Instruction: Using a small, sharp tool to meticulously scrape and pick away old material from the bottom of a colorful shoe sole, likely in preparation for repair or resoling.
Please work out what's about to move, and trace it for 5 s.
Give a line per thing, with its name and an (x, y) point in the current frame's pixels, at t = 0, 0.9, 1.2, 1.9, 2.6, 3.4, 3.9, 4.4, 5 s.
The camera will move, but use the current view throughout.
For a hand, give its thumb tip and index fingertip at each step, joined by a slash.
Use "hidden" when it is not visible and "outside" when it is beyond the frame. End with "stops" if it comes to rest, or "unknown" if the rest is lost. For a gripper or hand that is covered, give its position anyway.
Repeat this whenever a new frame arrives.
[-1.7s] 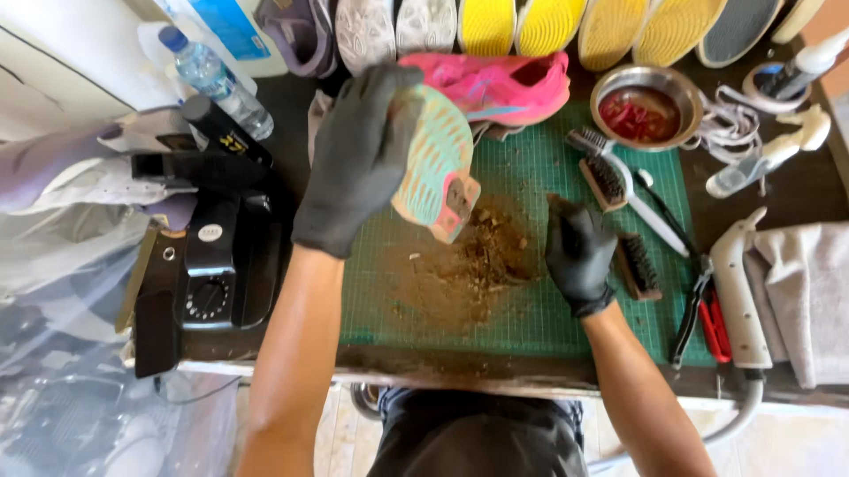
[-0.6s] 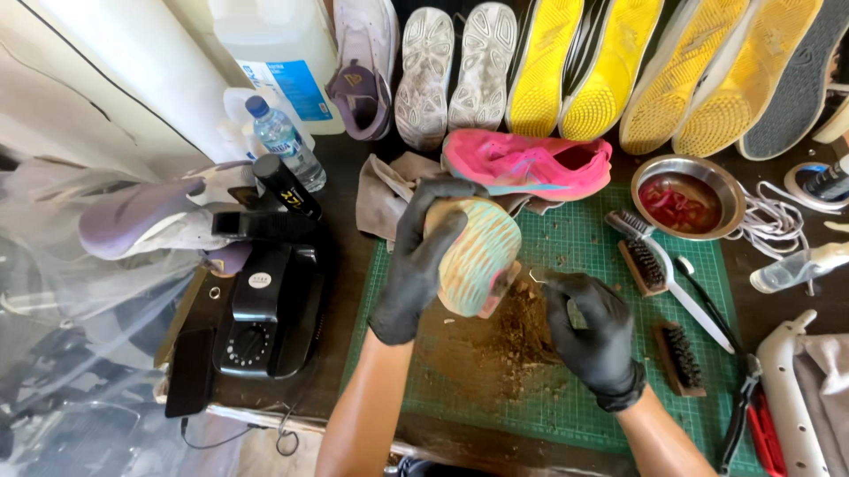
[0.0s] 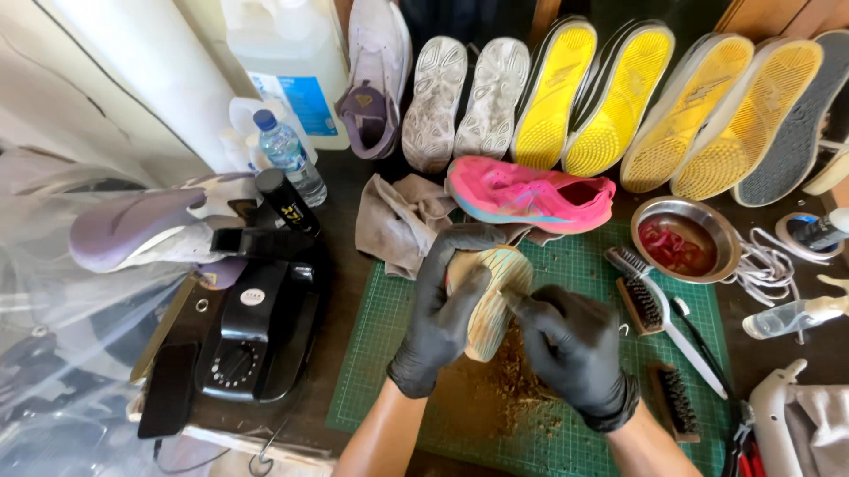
pink sneaker with teal and orange sole: (488, 294) (504, 267) (510, 266) (503, 264) (509, 269) (507, 284) (503, 283) (497, 274) (505, 266)
thin metal hook pick: (544, 307) (568, 262) (564, 268) (557, 272) (565, 273) (567, 281) (566, 284) (554, 280) (558, 271)
left hand: (485, 266)/(496, 245) (517, 258)/(523, 216) (514, 257)/(524, 219) (505, 247)/(518, 208) (509, 252)/(530, 214) (516, 270)/(539, 226) (508, 264)/(532, 227) (504, 254)/(525, 216) (507, 245)/(525, 207)
right hand: (528, 305)/(508, 301) (560, 260)/(543, 262) (562, 268)/(545, 271) (546, 276)/(539, 285) (557, 283)/(553, 293) (563, 293)/(548, 297) (562, 300)/(547, 300) (539, 286)/(526, 289) (537, 273)/(538, 282)

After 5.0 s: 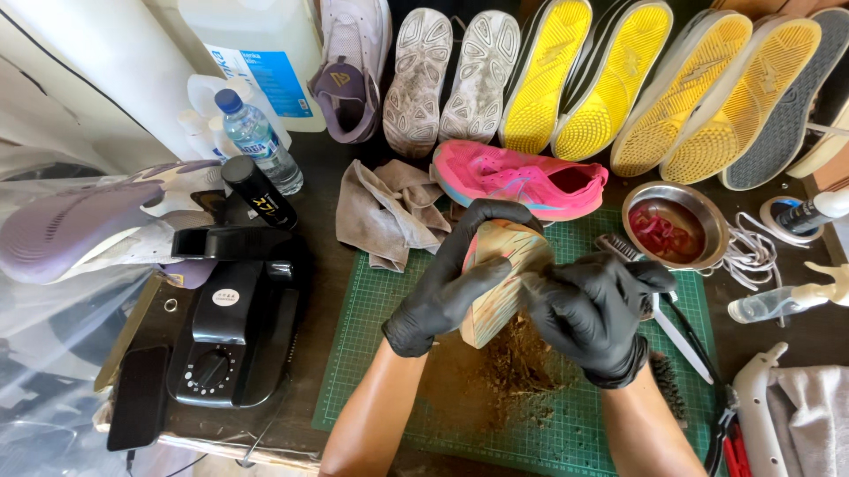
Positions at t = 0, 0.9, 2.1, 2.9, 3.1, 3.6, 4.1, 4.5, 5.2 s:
pink sneaker with teal and orange sole: (504, 274) (502, 287) (498, 292) (497, 292) (494, 291) (482, 282) (503, 279) (495, 276) (504, 272)
left hand: (506, 252)/(525, 207) (511, 264)/(535, 226) (509, 268)/(532, 237) (505, 266)/(529, 238) (503, 265)/(526, 235) (470, 245)/(502, 208) (499, 243)/(527, 221) (482, 239)/(508, 209) (515, 248)/(532, 212)
right hand: (537, 277)/(538, 288) (553, 282)/(546, 288) (554, 305)/(527, 291) (558, 301)/(528, 296) (562, 306)/(528, 302) (540, 281)/(531, 286) (559, 280)/(538, 272) (536, 261)/(525, 271) (543, 257)/(526, 266)

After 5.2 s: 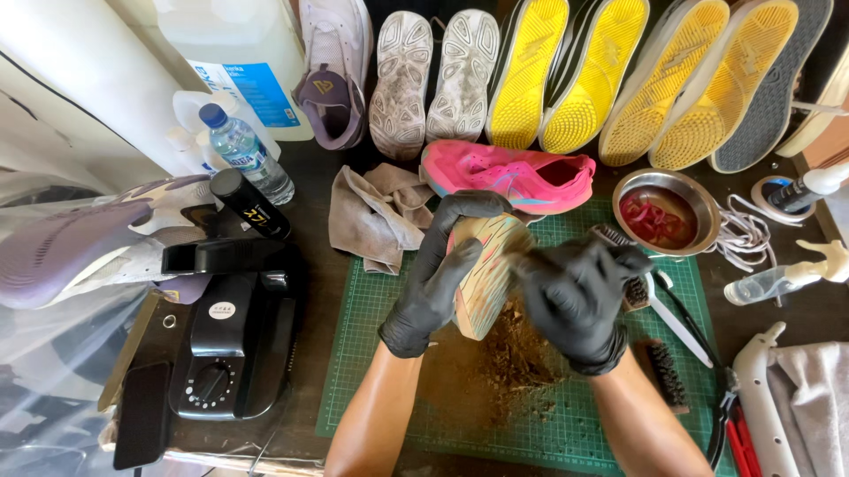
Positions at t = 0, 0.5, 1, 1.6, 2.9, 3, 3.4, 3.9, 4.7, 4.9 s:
pink sneaker with teal and orange sole: (488, 269) (485, 269) (487, 273) (483, 274) (460, 287) (462, 289) (475, 287) (480, 286) (478, 276) (480, 275)
thin metal hook pick: (547, 258) (541, 259) (541, 267) (531, 282) (515, 291) (523, 277) (532, 280) (546, 269) (547, 256) (550, 248)
left hand: (498, 244)/(512, 208) (497, 244)/(509, 211) (485, 245)/(502, 212) (472, 239)/(493, 207) (464, 251)/(487, 223) (465, 252)/(490, 223) (476, 251)/(498, 223) (476, 246)/(501, 212) (482, 242)/(493, 196) (470, 245)/(489, 213)
right hand: (526, 252)/(508, 262) (519, 256)/(517, 272) (526, 276)/(525, 283) (514, 288)/(510, 296) (507, 310)/(492, 298) (519, 291)/(502, 284) (516, 292)/(496, 290) (531, 276)/(516, 287) (524, 259)/(521, 274) (530, 250)/(530, 265)

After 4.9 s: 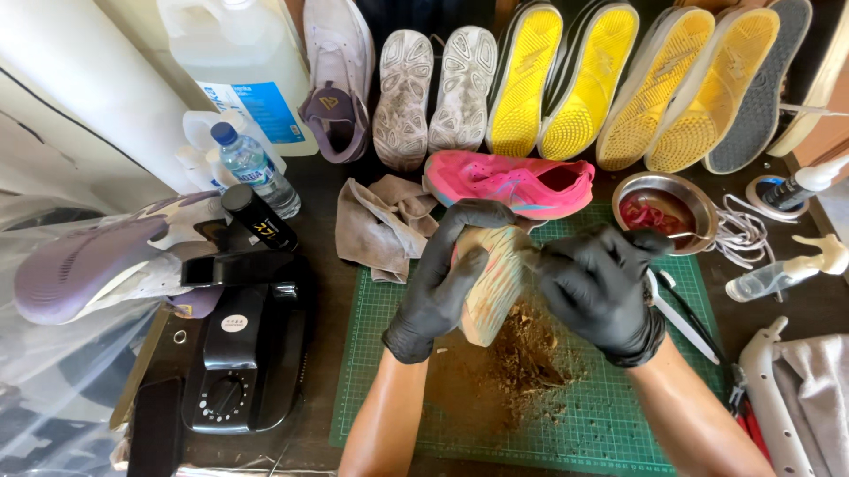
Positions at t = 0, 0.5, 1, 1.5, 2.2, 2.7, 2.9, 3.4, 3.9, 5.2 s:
pink sneaker with teal and orange sole: (492, 278) (499, 280) (503, 272) (507, 270) (512, 279) (516, 284) (506, 291) stops
thin metal hook pick: (557, 252) (559, 265) (566, 255) (573, 250) (565, 270) (588, 256) (575, 265) (571, 263) (567, 268) (560, 290)
left hand: (482, 250)/(499, 220) (505, 247)/(502, 200) (509, 249)/(495, 214) (531, 258)/(522, 218) (529, 259)/(524, 219) (520, 261)/(516, 201) (521, 270)/(519, 209) (503, 279)/(523, 243) (503, 271)/(520, 238) (501, 267)/(517, 236)
right hand: (538, 254)/(539, 269) (540, 262)/(539, 279) (543, 250)/(538, 264) (548, 251)/(547, 261) (547, 273)/(541, 278) (571, 259)/(564, 265) (546, 276)/(561, 282) (555, 289)/(529, 278) (543, 280)/(542, 291) (530, 298)/(533, 298)

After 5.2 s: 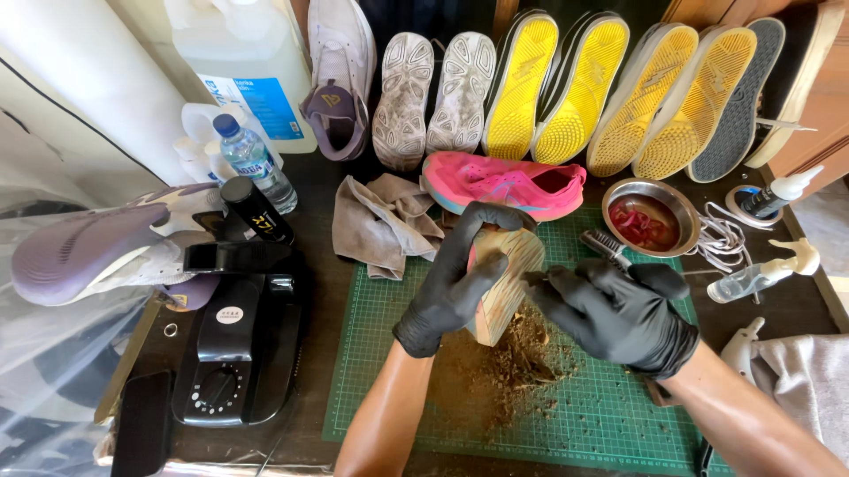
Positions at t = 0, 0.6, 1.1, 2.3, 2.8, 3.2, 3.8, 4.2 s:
thin metal hook pick: (557, 277) (561, 276) (560, 282) (555, 249) (556, 254) (547, 260) (541, 264) (539, 266)
left hand: (505, 249)/(519, 222) (503, 244)/(516, 215) (500, 244)/(512, 212) (501, 235)/(510, 199) (505, 235)/(520, 205) (506, 244)/(525, 219) (494, 237)/(514, 213) (494, 236)/(512, 210)
right hand: (528, 285)/(532, 285) (536, 285)/(549, 283) (540, 289)/(546, 295) (532, 250)/(540, 257) (531, 259)/(534, 261) (533, 261)/(531, 268) (538, 263)/(537, 267) (529, 260)/(528, 271)

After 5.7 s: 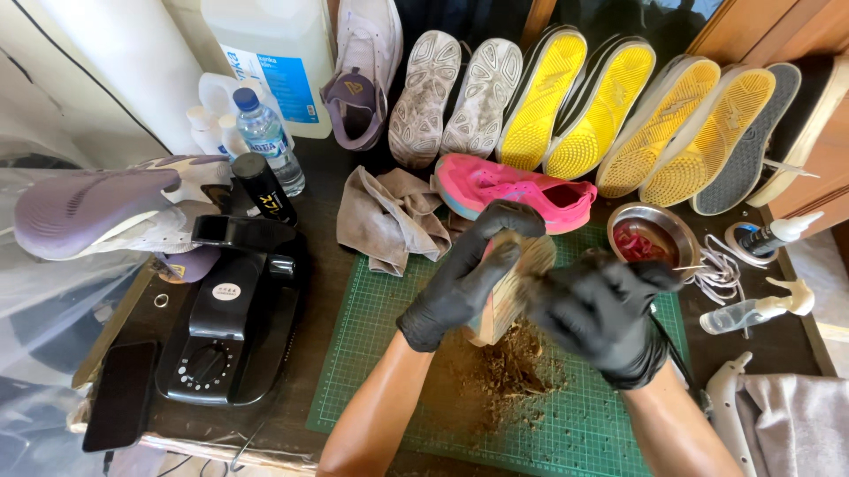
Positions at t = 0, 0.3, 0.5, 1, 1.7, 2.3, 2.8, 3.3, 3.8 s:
pink sneaker with teal and orange sole: (511, 281) (517, 282) (517, 281) (525, 281) (496, 267) (520, 272) (512, 284) (522, 287) (521, 284)
thin metal hook pick: (564, 280) (555, 296) (555, 296) (582, 270) (576, 241) (554, 261) (560, 276) (568, 272) (569, 278)
left hand: (514, 237)/(540, 230) (518, 240)/(546, 229) (514, 238)/(538, 221) (526, 243)/(549, 220) (500, 278)/(493, 194) (497, 227)/(514, 204) (502, 240)/(522, 224) (531, 241)/(550, 223) (527, 242)/(548, 231)
right hand: (529, 297)/(539, 301) (524, 310)/(528, 313) (523, 306)/(527, 309) (556, 280)/(562, 281) (585, 244)/(578, 233) (567, 265)/(558, 257) (550, 275)/(534, 280) (547, 278)/(542, 283) (534, 279)/(552, 296)

